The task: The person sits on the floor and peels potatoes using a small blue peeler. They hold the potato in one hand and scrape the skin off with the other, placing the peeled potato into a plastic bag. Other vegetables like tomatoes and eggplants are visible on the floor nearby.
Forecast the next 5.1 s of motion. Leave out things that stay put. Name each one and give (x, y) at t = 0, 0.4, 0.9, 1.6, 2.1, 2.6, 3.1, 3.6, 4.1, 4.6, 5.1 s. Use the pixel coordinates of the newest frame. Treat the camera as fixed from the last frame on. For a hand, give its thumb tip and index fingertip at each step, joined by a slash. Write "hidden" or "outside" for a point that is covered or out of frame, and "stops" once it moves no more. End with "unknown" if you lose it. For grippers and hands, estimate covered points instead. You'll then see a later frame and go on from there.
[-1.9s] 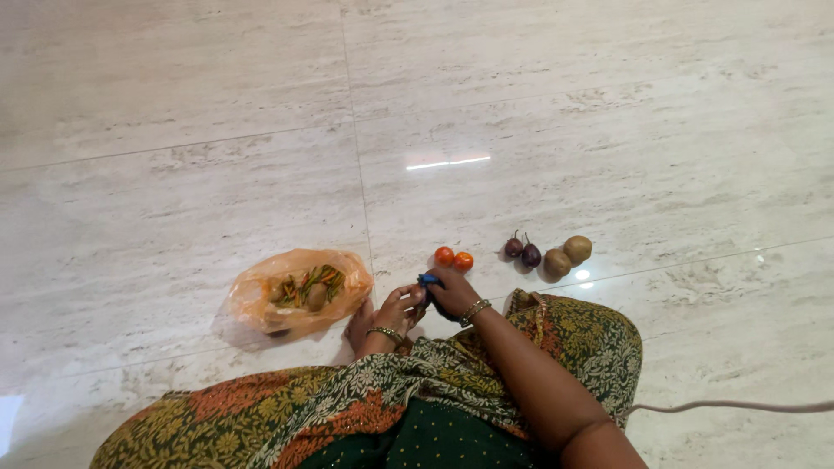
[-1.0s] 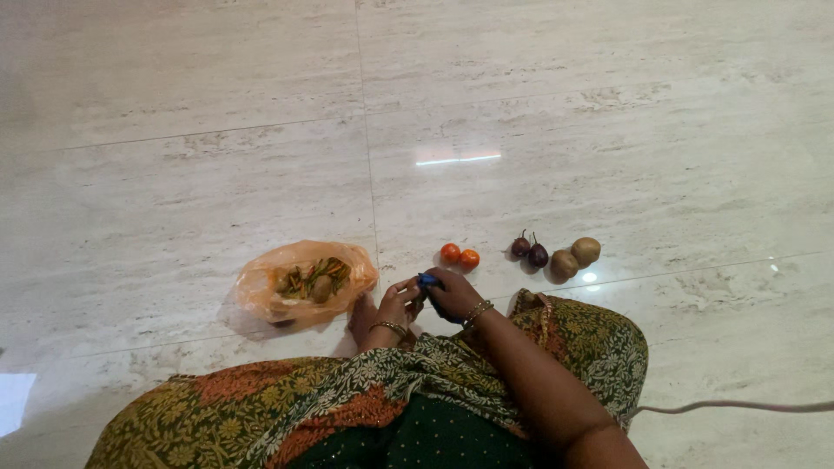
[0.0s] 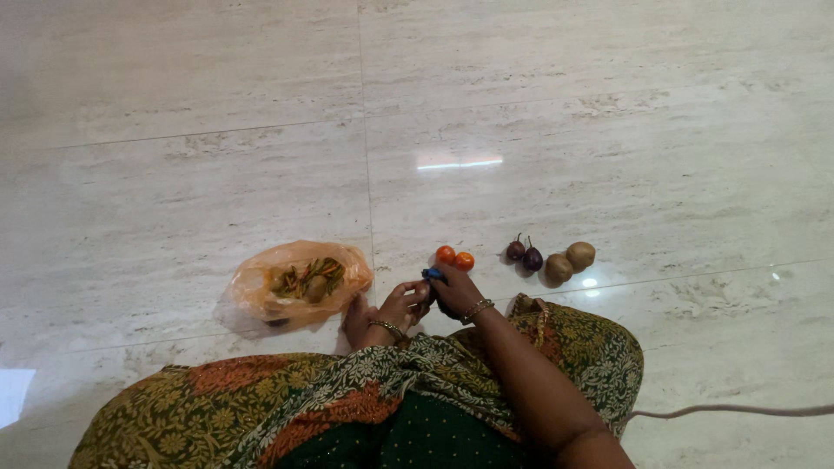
blue cloth: (433, 276) (431, 278) (432, 278) (429, 279) (433, 275) (433, 275) (435, 283) (442, 284) (456, 286) (563, 252) (527, 259)
small purple eggplant: (424, 289) (422, 289) (422, 290) (418, 290) (427, 291) (424, 292) (425, 291) (430, 294) (447, 290) (561, 251) (549, 250)
right hand: (432, 280)/(431, 275) (430, 283)/(431, 279) (431, 283)/(429, 277) (428, 283)/(427, 275) (430, 277)/(431, 275) (431, 278)/(429, 275) (429, 284)/(427, 283) (429, 288)/(430, 279) (449, 305)/(448, 277) (548, 246)/(570, 249) (520, 257)/(544, 252)

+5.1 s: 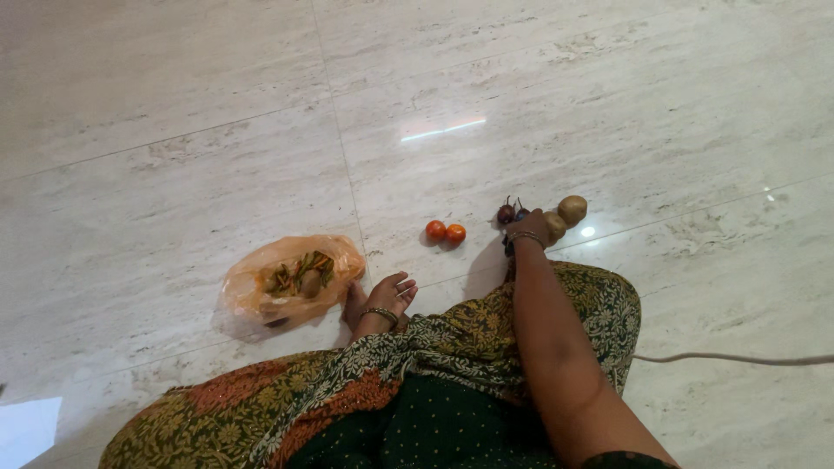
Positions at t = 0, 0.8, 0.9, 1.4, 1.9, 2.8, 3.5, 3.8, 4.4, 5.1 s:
blue cloth: (516, 227) (502, 219) (502, 219) (499, 230) (507, 224) (466, 244) (422, 266) (401, 259) (408, 259) (412, 256)
small purple eggplant: (535, 214) (516, 214) (514, 214) (511, 213) (507, 217) (497, 225) stops
brown potato: (310, 283) (310, 283) (310, 283) (310, 283) hidden hidden (401, 292) (396, 283) (403, 272) (408, 271)
left hand: (401, 274)/(405, 275) (404, 274)/(408, 276) (403, 275)/(407, 277) (403, 279)/(405, 280) (306, 267)/(306, 267) (339, 278)/(324, 264) (396, 286)/(398, 286) (385, 276)/(386, 273) (398, 272)/(402, 262) (390, 273)/(399, 264)
right hand: (509, 225)/(532, 217) (496, 210)/(522, 198) (496, 211)/(522, 197) (496, 214)/(517, 205) (505, 207)/(530, 202) (457, 230)/(456, 223) (415, 261)/(420, 250) (403, 268)/(404, 251) (415, 264)/(411, 248) (417, 264)/(409, 249)

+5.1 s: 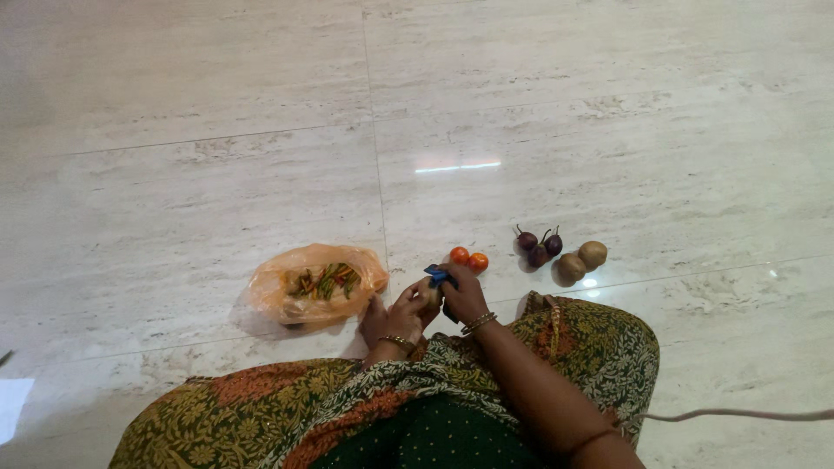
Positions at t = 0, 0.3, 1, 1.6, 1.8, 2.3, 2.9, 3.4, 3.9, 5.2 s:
blue cloth: (438, 276) (423, 286) (432, 280) (427, 287) (425, 288) (434, 285) (428, 288) (429, 285) (424, 289) (418, 295)
brown potato: (429, 290) (414, 291) (423, 292) (417, 298) (413, 299) (423, 297) (417, 297) (420, 298) (414, 294) (401, 285)
left hand: (412, 291)/(421, 283) (408, 286)/(409, 283) (419, 292)/(421, 284) (416, 300)/(416, 292) (416, 301)/(416, 290) (409, 296)/(412, 289) (417, 308)/(420, 299) (420, 297)/(422, 286) (413, 298)/(408, 289) (403, 288)/(400, 287)
right hand: (442, 285)/(436, 269) (431, 294)/(423, 277) (440, 287)/(431, 272) (434, 295)/(426, 278) (431, 296)/(423, 280) (439, 291)/(432, 275) (435, 294)/(427, 278) (435, 294)/(427, 278) (433, 297)/(424, 279) (426, 303)/(415, 287)

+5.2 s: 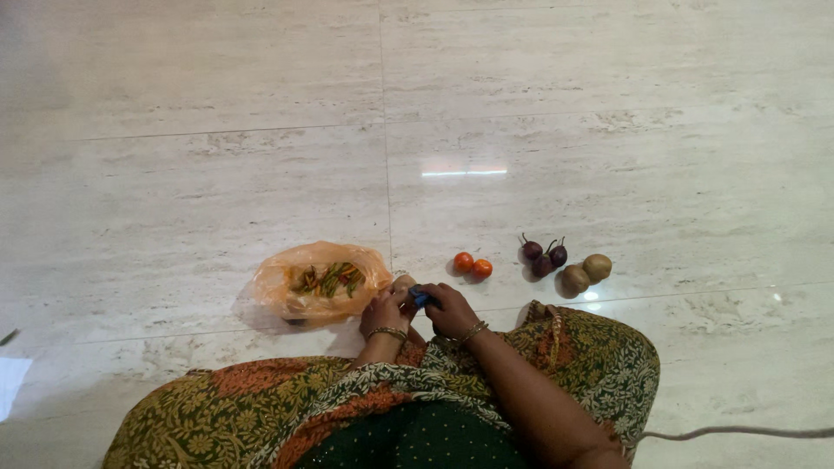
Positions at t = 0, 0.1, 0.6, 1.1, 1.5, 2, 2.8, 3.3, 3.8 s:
blue cloth: (421, 297) (418, 298) (434, 286) (427, 290) (432, 291) (428, 290) (438, 288) stops
brown potato: (404, 287) (404, 286) (423, 297) (415, 293) (419, 294) (418, 297) (430, 299) (427, 302) (427, 293)
left hand: (406, 290)/(403, 289) (400, 287)/(402, 282) (422, 298)/(423, 284) (414, 305)/(408, 292) (424, 305)/(420, 292) (421, 295)/(421, 284) (429, 294)/(433, 286) (427, 296)/(432, 290) (424, 295)/(430, 292)
right hand: (428, 306)/(418, 289) (428, 307)/(417, 290) (441, 293)/(436, 277) (435, 299)/(427, 283) (439, 300)/(433, 283) (431, 298)/(428, 283) (440, 294)/(437, 280) stops

